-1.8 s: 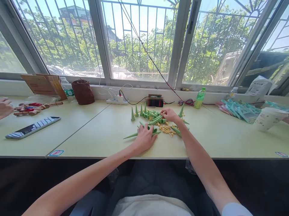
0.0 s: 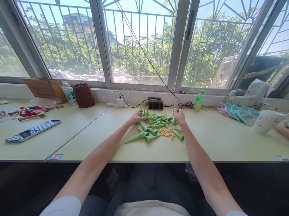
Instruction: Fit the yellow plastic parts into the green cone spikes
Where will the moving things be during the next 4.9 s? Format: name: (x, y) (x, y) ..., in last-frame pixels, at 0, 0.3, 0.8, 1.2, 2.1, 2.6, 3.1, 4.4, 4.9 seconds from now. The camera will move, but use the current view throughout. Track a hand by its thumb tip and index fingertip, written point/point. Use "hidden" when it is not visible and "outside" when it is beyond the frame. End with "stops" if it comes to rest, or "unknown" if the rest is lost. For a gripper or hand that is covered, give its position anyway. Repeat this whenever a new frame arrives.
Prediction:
green cone spike: hidden hidden hidden hidden (153, 123) (154, 130) (152, 118) (150, 116) (150, 116)
left hand: (148, 118)/(145, 112) (150, 118)/(145, 112) (150, 115)/(150, 116) (152, 124)/(153, 126) (156, 121)/(153, 125) (157, 133)/(156, 131) (159, 125)/(156, 117) (155, 118)/(152, 112) (155, 119)/(152, 113)
right hand: (174, 108)/(173, 113) (172, 108)/(173, 112) (172, 105)/(171, 104) (159, 125)/(158, 125) (158, 128)/(156, 126) (158, 118)/(158, 113) (155, 120)/(157, 117) (161, 126)/(161, 126) (163, 131)/(165, 129)

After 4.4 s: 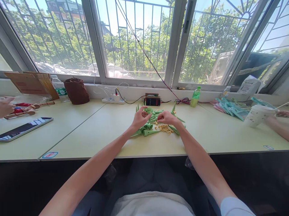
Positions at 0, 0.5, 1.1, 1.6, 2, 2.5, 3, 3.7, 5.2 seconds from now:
small yellow plastic part: hidden hidden hidden (164, 123) (156, 111) (154, 111) (153, 113) stops
right hand: (158, 122)/(158, 122) (160, 127)/(162, 125) (165, 126)/(165, 125) (165, 125)/(165, 124) (158, 114)/(156, 112) (154, 112)/(157, 111) (153, 112)/(157, 113) (152, 113)/(156, 114) (152, 112)/(159, 118)

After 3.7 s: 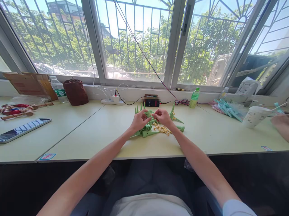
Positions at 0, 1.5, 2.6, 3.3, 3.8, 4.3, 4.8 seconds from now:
left hand: (152, 118)/(149, 113) (153, 118)/(149, 115) (150, 114)/(144, 119) (149, 113)/(148, 117) (146, 108)/(146, 110) (149, 110)/(149, 117) (151, 115)/(150, 118)

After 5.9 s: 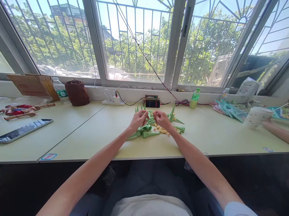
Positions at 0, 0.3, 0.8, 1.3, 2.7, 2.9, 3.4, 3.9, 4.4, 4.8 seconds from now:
left hand: (149, 112)/(148, 114) (150, 113)/(148, 112) (151, 116)/(148, 111) (151, 117)/(150, 112) (150, 115)/(151, 118) (152, 117)/(151, 118) (150, 118)/(152, 116) (150, 113)/(150, 115) (151, 115)/(149, 113) (151, 116)/(149, 113)

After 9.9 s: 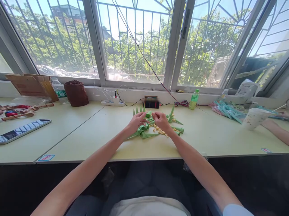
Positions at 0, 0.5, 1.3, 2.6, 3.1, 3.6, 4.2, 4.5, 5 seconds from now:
green cone spike: (148, 116) (150, 111) (149, 111) (150, 112) (148, 112) (144, 111) stops
left hand: (148, 114)/(149, 114) (149, 117)/(150, 112) (150, 117)/(150, 115) (150, 117)/(151, 117) (149, 116)/(147, 118) (148, 116)/(145, 117) (148, 116)/(144, 118) (147, 117)/(145, 119) (146, 121)/(146, 119)
right hand: (152, 113)/(155, 120) (153, 112)/(157, 119) (147, 117)/(152, 123) (147, 118)/(153, 121) (154, 117)/(156, 123) (153, 129)/(154, 130) (153, 129)/(155, 130) (154, 131)/(154, 131) (155, 133)/(154, 131)

